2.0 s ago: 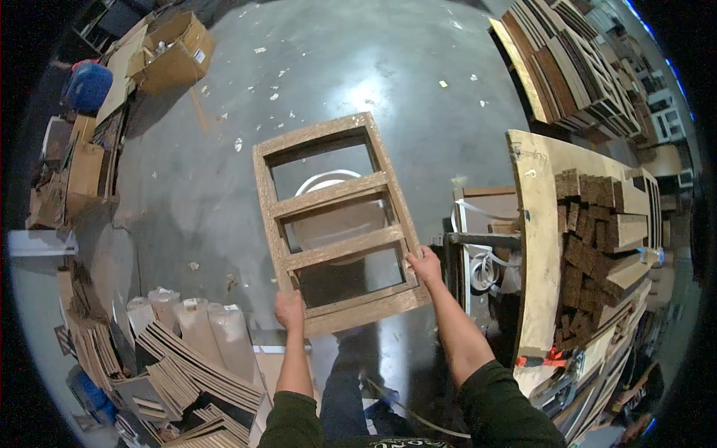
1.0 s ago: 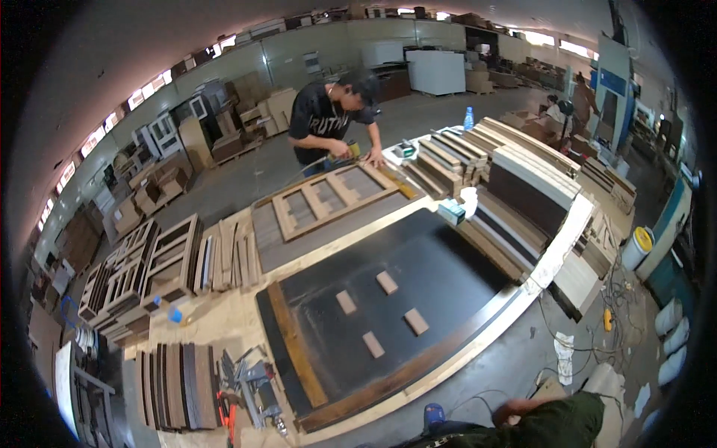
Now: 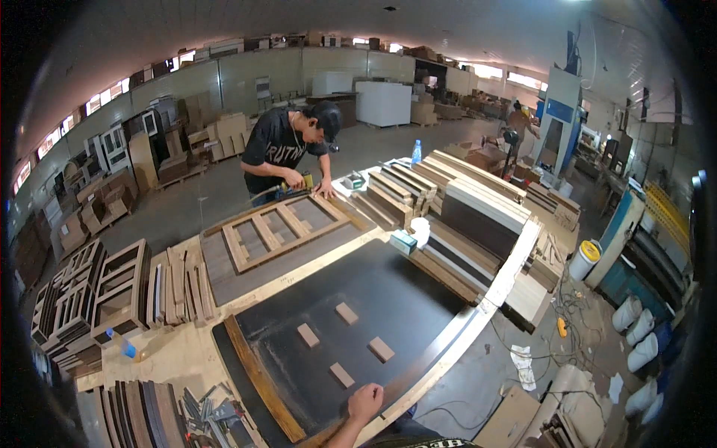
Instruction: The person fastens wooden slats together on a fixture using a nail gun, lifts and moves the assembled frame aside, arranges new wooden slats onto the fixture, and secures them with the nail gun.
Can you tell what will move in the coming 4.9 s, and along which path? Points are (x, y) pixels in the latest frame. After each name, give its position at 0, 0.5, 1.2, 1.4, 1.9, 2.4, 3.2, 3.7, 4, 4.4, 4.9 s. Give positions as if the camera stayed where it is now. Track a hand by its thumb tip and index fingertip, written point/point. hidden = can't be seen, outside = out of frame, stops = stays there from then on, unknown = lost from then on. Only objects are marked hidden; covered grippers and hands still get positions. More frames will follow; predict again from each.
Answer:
short particleboard slat: hidden hidden hidden hidden hidden hidden (464, 247) (461, 245) (448, 247) (408, 294) (330, 342)
short particleboard slat: hidden hidden hidden hidden hidden hidden (462, 251) (457, 249) (446, 251) (419, 293) (375, 307)
left hand: (381, 388)/(379, 389) (376, 387)/(373, 390) (345, 392)/(321, 390) (346, 392)/(321, 390) (343, 392)/(320, 388) (337, 391)/(314, 389) (321, 392)/(300, 389) (416, 308)/(402, 296) (449, 260)/(447, 259) (431, 325)/(412, 320) (356, 367)/(327, 363)
right hand: outside (488, 374)/(488, 370) (444, 333)/(445, 331) (445, 329)/(447, 327) (455, 325)/(453, 323) (469, 349)/(468, 344) (478, 277)/(492, 267) (473, 276)/(486, 267) (454, 282)/(470, 269) (417, 317)/(413, 305) (380, 324)/(376, 305)

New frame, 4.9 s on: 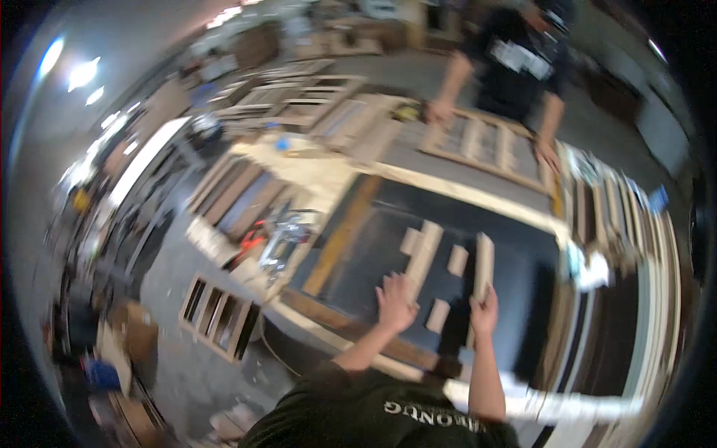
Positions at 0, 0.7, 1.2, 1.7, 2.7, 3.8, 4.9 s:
short particleboard slat: (419, 264) (436, 270) stops
short wooden slat: hidden (247, 211) (247, 211) (253, 206) (343, 255) (360, 238) hidden
short wooden slat: hidden (251, 215) (251, 215) (260, 218) (361, 266) (518, 309) hidden
left hand: (412, 303)/(398, 276) (311, 289)/(295, 276) (237, 235)/(227, 225) (251, 236)/(237, 222) (316, 297)/(324, 285) (337, 273)/(331, 249) (498, 369)/(501, 351)
right hand: (470, 299)/(487, 282) (485, 298)/(501, 285) (421, 300)/(433, 285) (371, 291)/(381, 276) (328, 287)/(351, 282) (497, 326)/(515, 323) (606, 381)/(608, 379)

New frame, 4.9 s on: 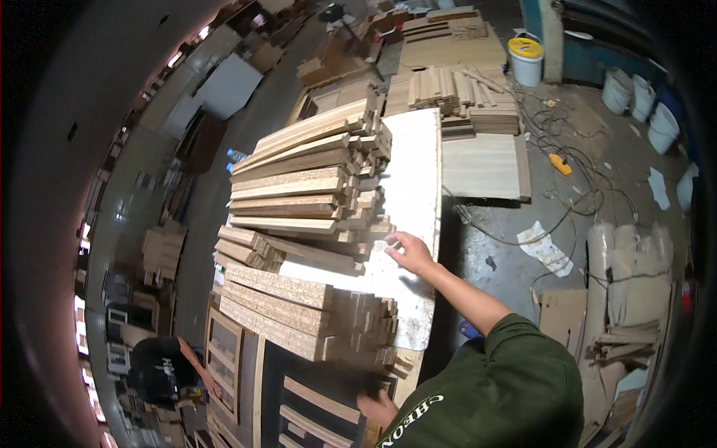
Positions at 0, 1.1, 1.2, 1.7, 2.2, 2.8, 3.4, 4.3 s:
long wooden slat: (291, 225) (288, 221) (298, 212) (336, 168) (531, 234) (289, 441) (278, 406) (275, 410)
long wooden slat: (291, 231) (288, 228) (298, 218) (332, 178) (542, 240) outside outside outside
left hand: (383, 390)/(365, 390) (381, 388)/(366, 390) (383, 386)/(367, 389) (381, 380)/(364, 383) (361, 417)/(345, 411) outside outside outside
right hand: (388, 250)/(389, 240) (323, 227)/(325, 212) (328, 216)/(333, 205) (463, 225)/(445, 210) (462, 316)/(457, 263) (354, 443)/(360, 431) (281, 403)/(273, 396) (369, 434)/(353, 433)

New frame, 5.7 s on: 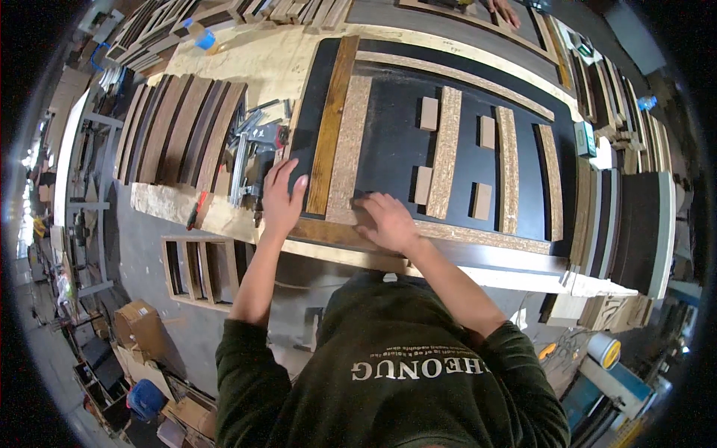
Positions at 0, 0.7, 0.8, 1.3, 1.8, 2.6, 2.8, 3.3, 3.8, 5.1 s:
grey pneumatic nail gun: (259, 162) (238, 159) (225, 187) (292, 215) (297, 221) (306, 221) (311, 224) (270, 180) (269, 172) (288, 203)
left hand: (302, 180)/(293, 163) (249, 180)/(230, 155) (230, 195)/(225, 177) (285, 237)/(282, 213) (291, 242)/(280, 209) (296, 240)/(294, 205) (299, 242)/(298, 206) (276, 199)/(265, 187) (453, 166)/(458, 140) (286, 219)/(283, 218)
right hand: (364, 231)/(362, 204) (365, 230)/(352, 200) (365, 231)/(352, 201) (364, 232)/(350, 193) unknown

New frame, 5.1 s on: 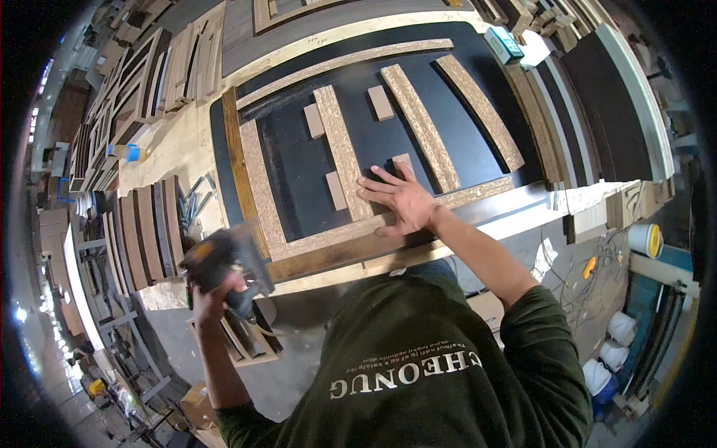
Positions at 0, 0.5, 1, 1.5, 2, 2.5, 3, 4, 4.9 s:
grey pneumatic nail gun: (227, 267) (320, 237) (324, 240) (325, 238) (325, 239) (334, 238) (274, 270) (321, 243) (316, 250)
left hand: (232, 279)/(233, 278) (320, 257)/(313, 235) (330, 256)/(316, 237) (331, 254)/(320, 237) (327, 257)/(317, 235) (331, 255)/(321, 228) (289, 282)/(276, 268) (324, 260)/(309, 249) (203, 194)/(204, 197)
right hand: (381, 232)/(363, 191) (378, 235)/(359, 195) (378, 234)/(359, 196) (378, 235)/(358, 196) (378, 234)/(358, 196) (376, 234)/(358, 196) (379, 236)/(358, 204) (336, 244)/(334, 240) (348, 231)/(351, 242)

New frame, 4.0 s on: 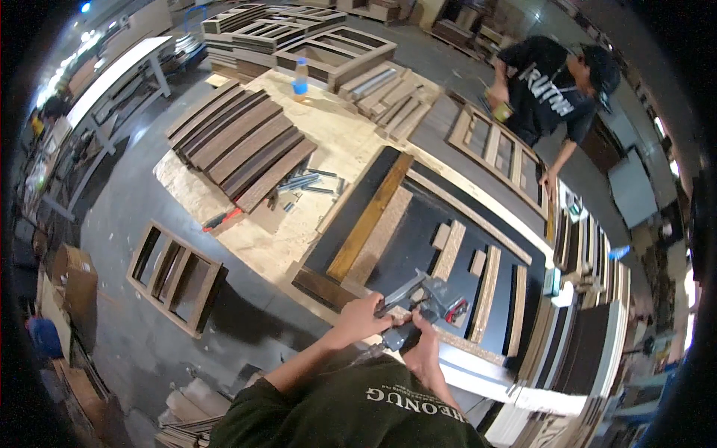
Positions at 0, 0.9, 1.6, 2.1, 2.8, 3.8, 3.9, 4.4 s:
grey pneumatic nail gun: (420, 308) (430, 314) (435, 318) (428, 300) (434, 307) (345, 251) (354, 262) (381, 293)
strip of metal staples: hidden hidden (329, 182) (405, 285) (420, 306) hidden hidden hidden
left hand: (390, 319)/(379, 303) (328, 184)/(323, 186) (335, 179)/(333, 177) (389, 298)/(393, 283) (400, 318)/(411, 307) (327, 289)/(319, 271) (334, 298)/(322, 278) (343, 334)/(334, 294)
right hand: (417, 316)/(413, 313) (445, 316)/(435, 322) (444, 331)/(433, 339) (432, 318)/(419, 326) (439, 325)/(426, 334) (344, 265)/(351, 274) (363, 265)/(367, 279) (409, 278)/(386, 295)

